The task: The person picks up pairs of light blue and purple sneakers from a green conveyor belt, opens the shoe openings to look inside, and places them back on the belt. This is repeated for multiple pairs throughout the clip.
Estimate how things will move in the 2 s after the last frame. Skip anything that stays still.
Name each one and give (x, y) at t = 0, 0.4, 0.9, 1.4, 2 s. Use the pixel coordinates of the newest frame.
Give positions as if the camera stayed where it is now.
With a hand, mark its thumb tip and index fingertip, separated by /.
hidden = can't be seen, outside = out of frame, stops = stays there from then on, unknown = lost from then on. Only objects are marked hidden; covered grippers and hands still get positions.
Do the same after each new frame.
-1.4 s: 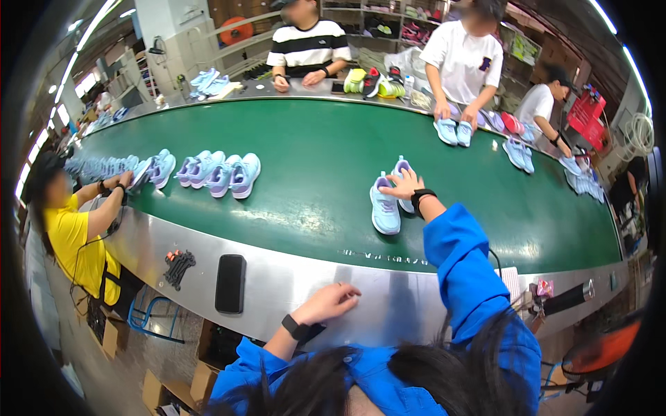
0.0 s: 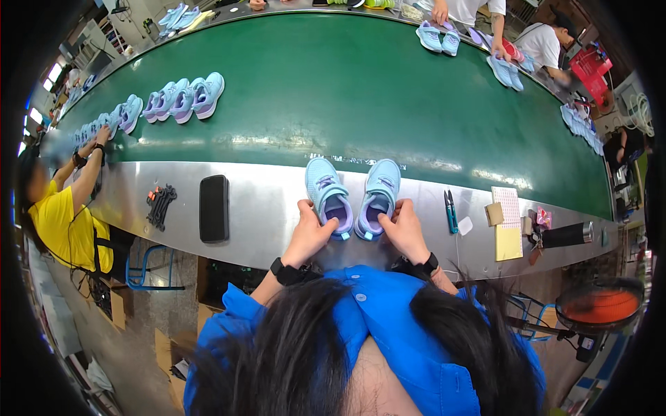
light blue and purple sneaker: (329, 196) (342, 199) (335, 197) (342, 205) (350, 197)
light blue and purple sneaker: (378, 198) (381, 197) (392, 197) (394, 205) (382, 201)
left hand: (334, 220)/(316, 207) (330, 232)/(328, 200) (325, 234)/(321, 196) (341, 239)/(316, 201) (342, 227)/(332, 205)
right hand: (378, 217)/(395, 208) (392, 212)/(379, 207) (401, 227)/(413, 189) (400, 233)/(416, 200) (401, 219)/(393, 213)

